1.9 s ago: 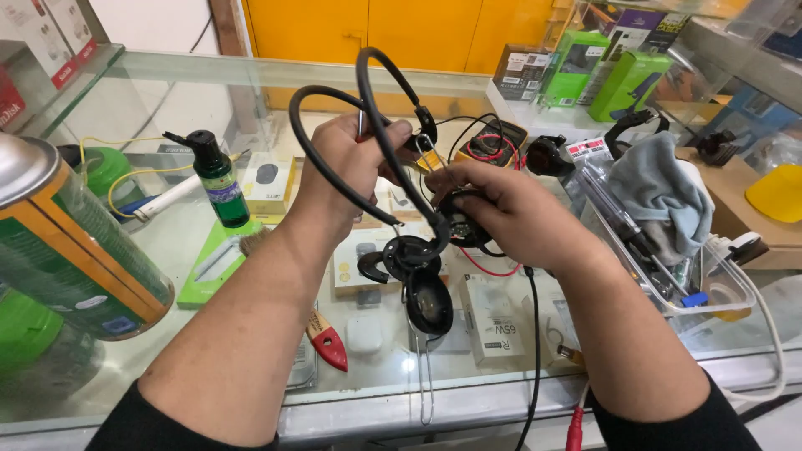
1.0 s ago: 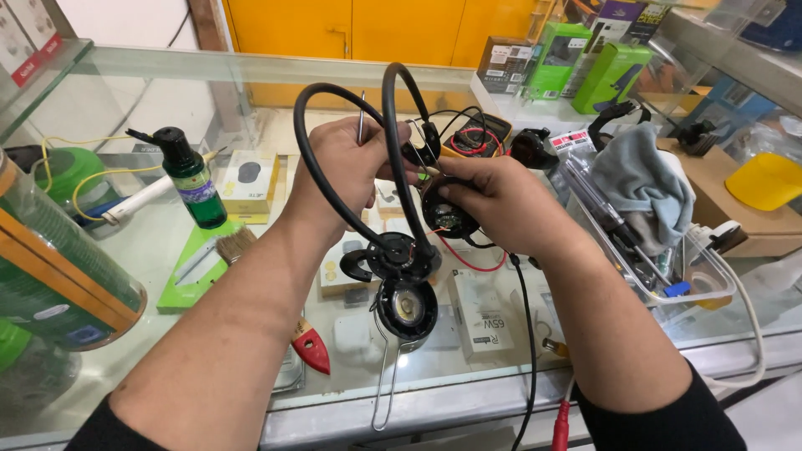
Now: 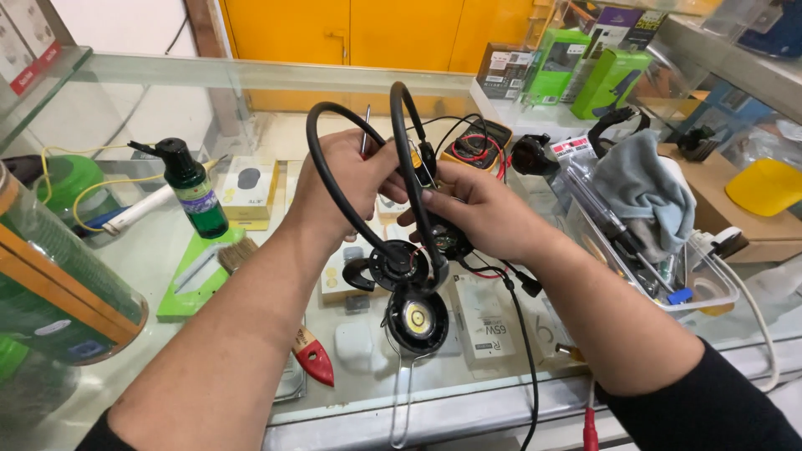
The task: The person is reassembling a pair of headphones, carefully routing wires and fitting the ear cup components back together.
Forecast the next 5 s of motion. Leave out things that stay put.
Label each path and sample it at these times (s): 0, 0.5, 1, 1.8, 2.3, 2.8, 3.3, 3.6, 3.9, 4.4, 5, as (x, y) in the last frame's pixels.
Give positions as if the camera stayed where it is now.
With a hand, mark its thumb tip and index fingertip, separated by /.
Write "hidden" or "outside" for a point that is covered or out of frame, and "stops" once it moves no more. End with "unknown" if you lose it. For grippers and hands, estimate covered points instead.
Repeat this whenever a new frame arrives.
black disassembled headphones: (411, 232) (415, 232) (422, 236) (429, 232) (427, 233) (415, 234) (411, 237) (415, 233) (415, 238) (435, 223) (437, 227)
thin red-handled screwdriver: (366, 130) (372, 146) (356, 142) (366, 236) (354, 171) (385, 157) (382, 158) (354, 142) (371, 156) (365, 169) (377, 165)
small black plastic hinge cover: (357, 273) (357, 273) (357, 273) (358, 262) (389, 196) (400, 173) hidden hidden hidden (437, 178) (436, 172)
left hand: (409, 139)/(402, 172) (411, 154)/(404, 180) (397, 149)/(394, 160) (353, 293)/(348, 263) (380, 205)/(386, 201) (428, 174)/(429, 165) (424, 181)/(411, 175) (409, 160)/(396, 160) (416, 167)/(413, 172) (420, 176)/(414, 171) (426, 164)/(419, 165)
right hand: (418, 192)/(400, 187) (421, 195)/(409, 211) (422, 199)/(408, 213) (438, 200)/(425, 215) (433, 197)/(420, 213) (418, 192)/(407, 207) (418, 198)/(411, 210) (420, 191)/(415, 205) (423, 191)/(418, 206) (444, 174)/(430, 196) (433, 185)/(427, 200)

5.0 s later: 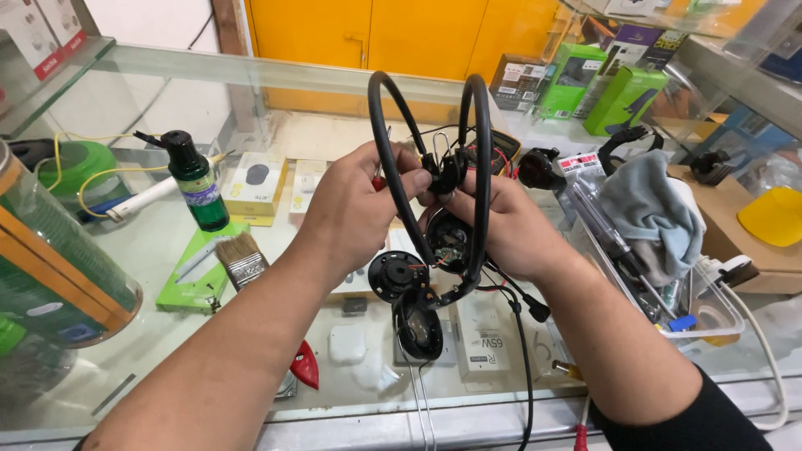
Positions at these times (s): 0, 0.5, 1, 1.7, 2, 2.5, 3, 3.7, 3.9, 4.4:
black disassembled headphones: (436, 236) (433, 242) (430, 250) (426, 247) (436, 243) (454, 245) (447, 245) (455, 253) (452, 252) (427, 259)
thin red-handled screwdriver: (380, 169) (379, 146) (386, 165) (385, 172) (381, 167) (390, 180) (396, 166) (391, 190) (394, 193) (405, 182)
left hand: (429, 171)/(422, 172) (417, 183)/(411, 177) (420, 193)/(417, 187) (427, 185)/(417, 186) (423, 179)/(414, 166) (430, 176)/(437, 179) (431, 181)/(441, 170) (439, 174)/(443, 168) (447, 178)/(450, 170) (448, 188)/(455, 172)
right hand: (434, 193)/(427, 207) (427, 213)/(414, 220) (448, 196)/(421, 225) (457, 166)/(412, 208) (454, 182)/(427, 214) (447, 178)/(432, 224) (455, 176)/(461, 225) (439, 187)/(457, 178) (447, 188)/(465, 172) (453, 206)/(476, 192)

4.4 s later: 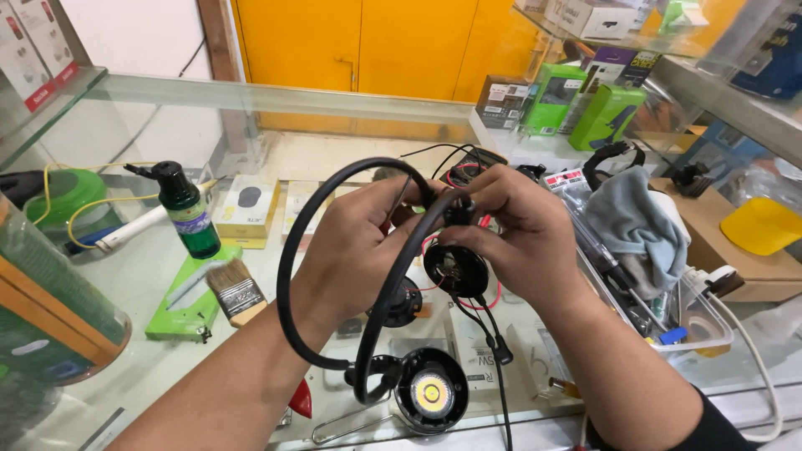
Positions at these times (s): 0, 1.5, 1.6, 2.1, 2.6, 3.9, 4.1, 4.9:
black disassembled headphones: (420, 282) (423, 271) (421, 273) (419, 273) (403, 282) (390, 283) (390, 283) (396, 287)
thin red-handled screwdriver: (396, 207) (404, 219) (403, 216) (381, 200) (377, 185) (362, 188) hidden hidden
left hand: (438, 211)/(445, 195) (450, 216)/(449, 244) (438, 217)/(440, 246) (433, 202)/(442, 166) (423, 194)/(436, 191) (409, 192)/(416, 188) (405, 194)/(408, 196) (433, 203)/(421, 201)
right hand: (444, 228)/(466, 214) (449, 211)/(457, 186) (446, 211)/(455, 188) (448, 214)/(460, 189) (448, 228)/(450, 202) (437, 235)/(424, 200) (419, 239)/(408, 205) (435, 224)/(425, 221)

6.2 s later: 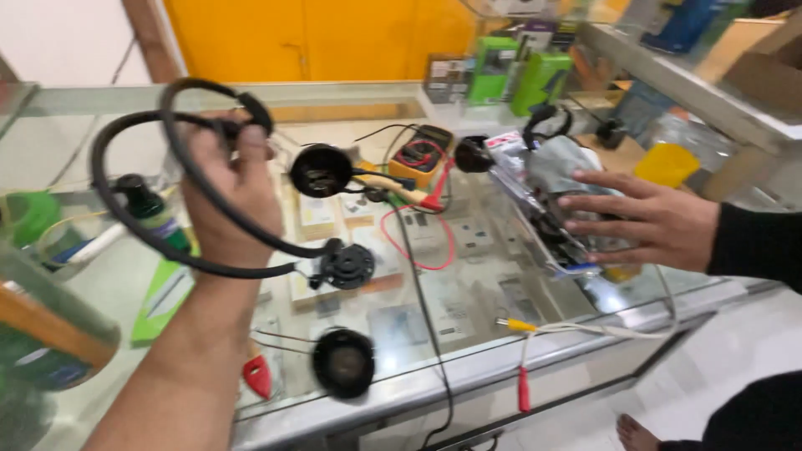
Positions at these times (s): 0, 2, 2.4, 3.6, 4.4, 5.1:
black disassembled headphones: (282, 225) hidden (316, 242) (319, 236) (311, 237) (315, 242)
grey cloth bundled with tape roll and tools: (570, 175) (687, 88) (551, 136) (479, 147) (492, 190) (492, 190)
small black and yellow screwdriver: hidden (582, 250) (582, 250) (582, 250) (582, 250) (556, 248)
right hand: (619, 209)/(572, 185) (712, 39)/(691, 40) (570, 93)/(572, 112) (471, 179)/(484, 146) (357, 141)/(348, 103) (563, 254)/(583, 260)

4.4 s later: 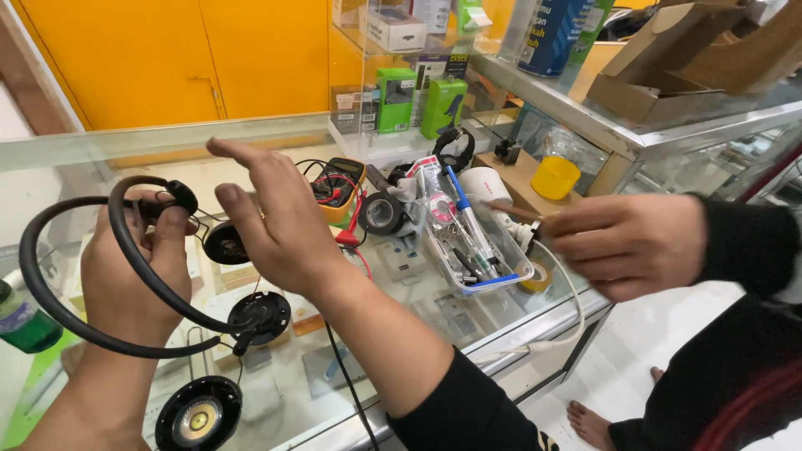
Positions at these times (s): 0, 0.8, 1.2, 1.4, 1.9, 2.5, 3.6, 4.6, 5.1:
black disassembled headphones: (194, 294) (205, 296) (206, 296) (204, 296) (201, 298) (179, 292) (184, 298) (212, 313) (234, 312)
grey cloth bundled with tape roll and tools: (399, 210) (399, 210) (399, 210) (399, 210) (399, 210) (399, 210) (314, 237) (357, 228) hidden
small black and yellow screwdriver: (479, 261) (460, 262) (494, 233) (624, 256) (598, 271) (598, 293) hidden hidden hidden
left hand: (174, 208)/(169, 202) (172, 212)/(165, 205) (172, 214)/(164, 204) (174, 213)/(163, 202) (173, 212)/(162, 203) (139, 203)/(134, 197) (154, 204)/(147, 196) (220, 224)/(223, 222) (235, 232)/(235, 233)
right hand: (223, 188)/(213, 146) (467, 266)/(485, 269) (492, 233)/(505, 251) (623, 259)/(611, 262) (599, 280)/(599, 283) (437, 248)/(436, 247) (305, 195)/(309, 182) (229, 229)/(226, 234) (252, 239)/(250, 244)

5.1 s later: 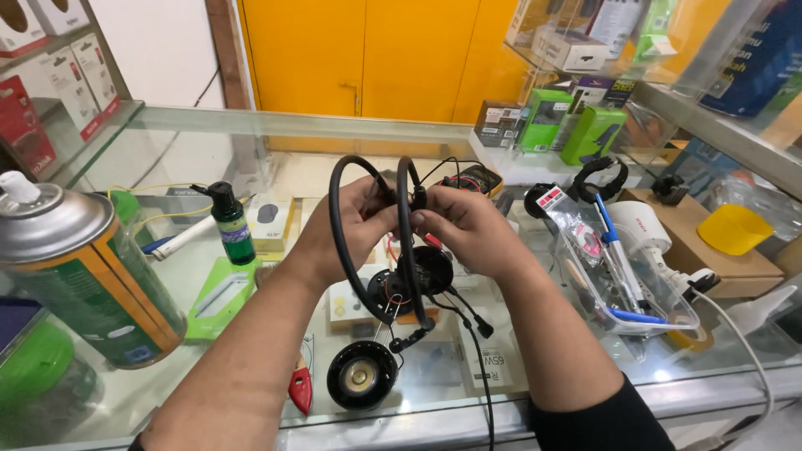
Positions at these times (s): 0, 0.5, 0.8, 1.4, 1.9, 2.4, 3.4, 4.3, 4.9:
black disassembled headphones: (395, 276) (410, 273) (413, 265) (412, 271) (385, 264) (413, 265) (439, 256) (445, 250) (438, 242)
thin red-handled screwdriver: hidden hidden (371, 192) (384, 185) (372, 184) (386, 184) (387, 194) (407, 204) (395, 194)
left hand: (421, 203)/(417, 205) (423, 208)/(413, 214) (419, 199)/(409, 219) (423, 205)/(418, 217) (414, 196)/(417, 203) (419, 196)/(420, 206) (419, 190)/(414, 212) (439, 240)/(429, 240) (428, 210)/(411, 232)
right hand: (419, 216)/(415, 221) (426, 199)/(424, 191) (432, 192)/(431, 191) (421, 198)/(431, 196) (413, 198)/(407, 172) (422, 180)/(409, 183) (426, 177)/(412, 185) (448, 163)/(436, 172) (431, 170)/(427, 181)

